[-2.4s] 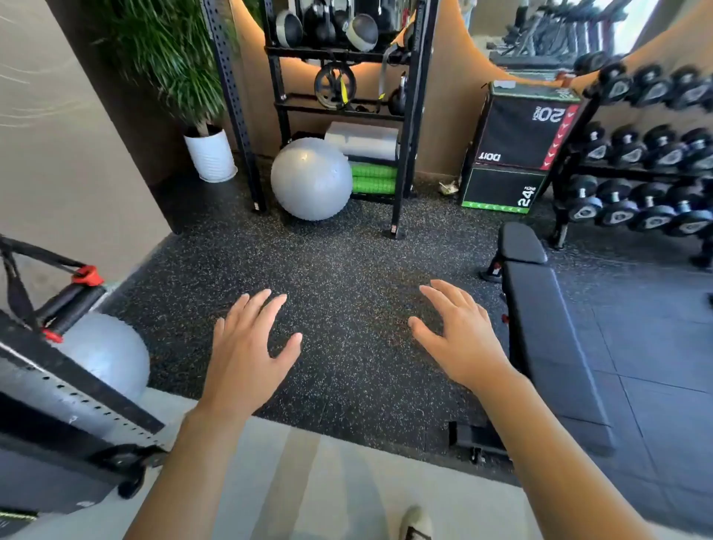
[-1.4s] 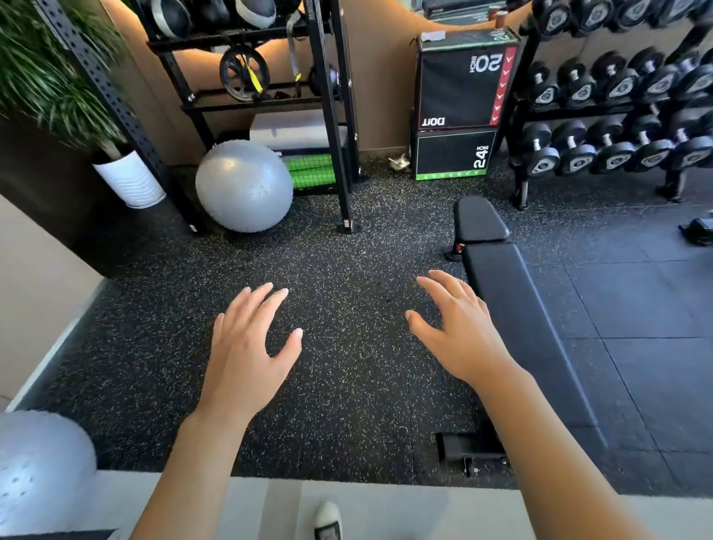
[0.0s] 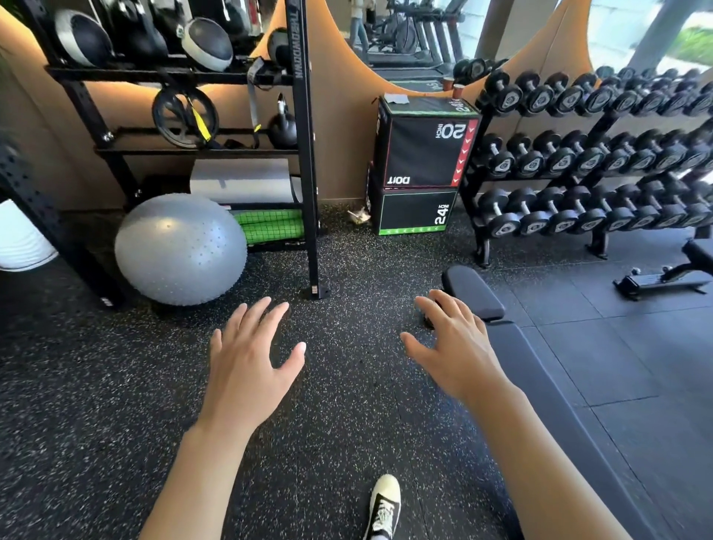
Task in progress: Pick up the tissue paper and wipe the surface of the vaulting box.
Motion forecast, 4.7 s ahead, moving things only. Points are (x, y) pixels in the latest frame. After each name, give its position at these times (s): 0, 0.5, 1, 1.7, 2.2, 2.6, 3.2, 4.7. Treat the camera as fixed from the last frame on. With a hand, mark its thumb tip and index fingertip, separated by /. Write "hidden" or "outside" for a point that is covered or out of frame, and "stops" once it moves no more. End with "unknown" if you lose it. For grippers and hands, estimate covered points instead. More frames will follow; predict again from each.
left hand: (301, 343)/(284, 302) (352, 232)/(337, 208) (346, 175)/(336, 158) (325, 126)/(321, 114) (348, 111)/(344, 101) (385, 100)/(381, 92) (395, 86)/(393, 80) (394, 78)/(392, 77)
right hand: (404, 332)/(418, 296) (420, 234)/(430, 218) (408, 184)/(417, 171) (371, 134)/(384, 128) (391, 119)/(401, 113) (423, 108)/(431, 103) (423, 97)/(429, 94) (407, 89)/(408, 89)

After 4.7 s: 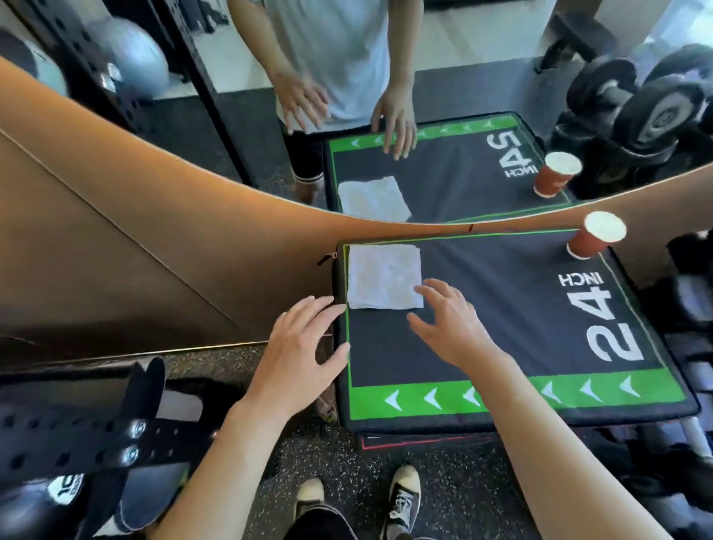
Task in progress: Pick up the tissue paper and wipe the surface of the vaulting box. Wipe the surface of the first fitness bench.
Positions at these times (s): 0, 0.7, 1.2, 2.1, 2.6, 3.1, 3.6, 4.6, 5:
white tissue paper: (384, 276) (378, 279) (425, 334) (412, 358) (422, 344) (419, 343) (456, 357) outside outside
left hand: (344, 342)/(342, 306) (339, 302)/(344, 278) (390, 345)/(404, 328) (368, 371)/(376, 340) (369, 369)/(377, 341) (373, 373)/(382, 344) (404, 365)/(413, 339) (523, 539)/(555, 524) outside
right hand: (411, 315)/(417, 289) (385, 286)/(385, 282) (416, 363)/(419, 347) (397, 369)/(416, 335) (421, 346)/(441, 346) (422, 343)/(437, 340) (460, 349)/(477, 361) outside outside

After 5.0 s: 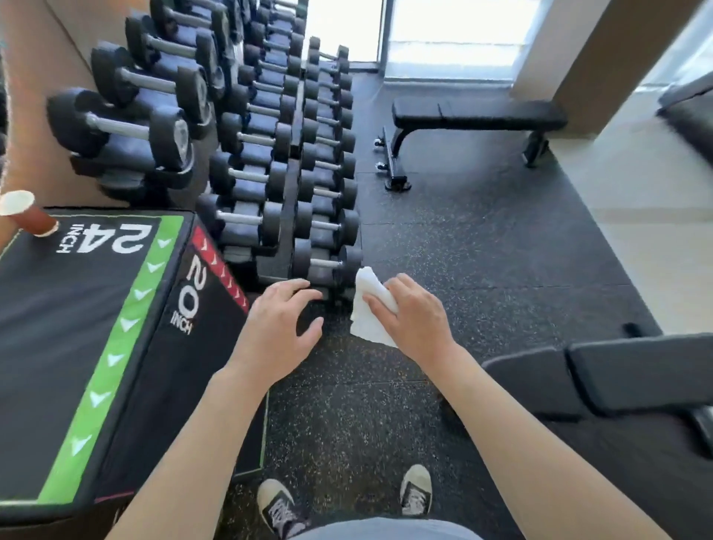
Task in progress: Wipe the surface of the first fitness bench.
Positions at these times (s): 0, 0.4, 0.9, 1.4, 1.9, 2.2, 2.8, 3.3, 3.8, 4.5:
white tissue paper: (371, 307) (532, 310) (646, 325) (712, 324) outside outside (564, 382) (512, 369) (491, 382) (492, 384)
left hand: (318, 318)/(317, 293) (478, 311)/(474, 276) (592, 297)/(595, 267) (657, 292)/(658, 266) (711, 334)/(695, 304) (665, 359)/(650, 330) (525, 393)/(513, 374) (498, 399)/(489, 379) (490, 397)/(479, 374) (491, 403)/(479, 376)
right hand: (371, 295)/(388, 302) (538, 297)/(548, 310) (659, 314)/(664, 332) outside outside outside (565, 379)/(571, 379) (511, 368)/(516, 366) (491, 383)/(500, 384) (490, 382)/(500, 386)

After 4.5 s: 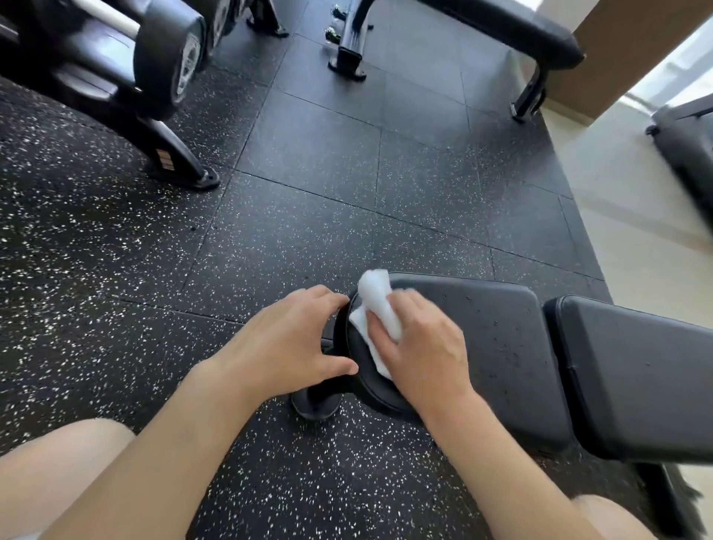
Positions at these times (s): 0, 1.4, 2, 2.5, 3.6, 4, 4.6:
white tissue paper: (377, 315) (406, 305) (420, 288) (458, 303) (460, 359) (536, 326) (536, 331)
left hand: (361, 366)/(352, 295) (372, 312)/(383, 284) (395, 317)/(402, 289) (426, 330)/(431, 311) (421, 328)/(430, 311) stops
right hand: (373, 310)/(395, 325) (402, 307)/(418, 311) (415, 289)/(430, 295) (454, 301)/(470, 310) (462, 355)/(474, 362) (535, 320)/(547, 337) (536, 326)/(544, 339)

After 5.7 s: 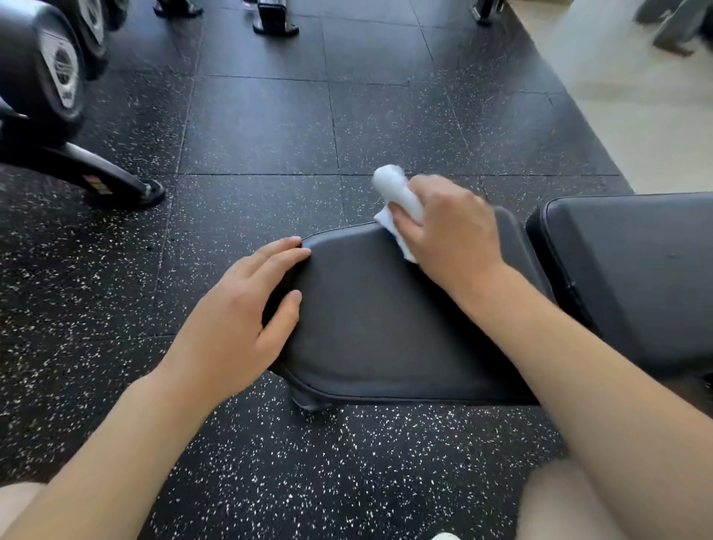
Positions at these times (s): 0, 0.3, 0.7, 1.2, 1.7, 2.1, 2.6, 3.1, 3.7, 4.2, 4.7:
white tissue paper: (398, 206) (389, 211) (291, 370) (267, 369) (265, 336) (312, 280) (380, 243) (434, 210) (462, 191) (428, 192) (293, 217)
left hand: (294, 293)/(306, 253) (293, 295)/(296, 250) (279, 283)/(295, 248) (257, 285)/(278, 256) (233, 319)/(258, 273) (255, 306)/(273, 289) (273, 298)/(281, 267) (324, 294)/(324, 255) (339, 296)/(330, 254) (328, 286)/(337, 274) (317, 292)/(332, 294)
right hand: (400, 199)/(417, 212) (381, 207)/(408, 213) (310, 375)/(330, 362) (288, 382)/(306, 360) (257, 346)/(290, 324) (306, 286)/(337, 282) (377, 243)/(395, 243) (432, 209)/(450, 217) (459, 182)/(477, 201) (424, 193)/(454, 206) (288, 220)/(321, 228)

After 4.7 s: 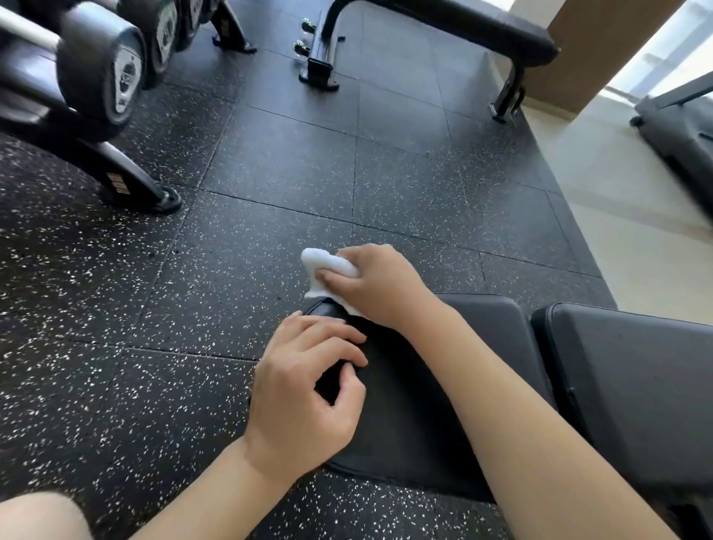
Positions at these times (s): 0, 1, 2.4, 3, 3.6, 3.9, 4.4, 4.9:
white tissue paper: (326, 273) (321, 277) (466, 371) (522, 412) (553, 477) (481, 487) (520, 490) (529, 380)
left hand: (345, 357)/(358, 362) (285, 373)/(278, 343) (335, 363)/(344, 332) (481, 395)/(499, 367) (487, 386)/(513, 370) (485, 386)/(513, 371) (485, 388)/(512, 372) (468, 369)/(491, 355)
right hand: (321, 275)/(349, 289) (315, 277)/(349, 289) (467, 367)/(473, 361) (541, 412)/(541, 412) (566, 488)/(562, 486) (499, 509)/(500, 487) (534, 504)/(528, 494) (543, 373)/(558, 384)

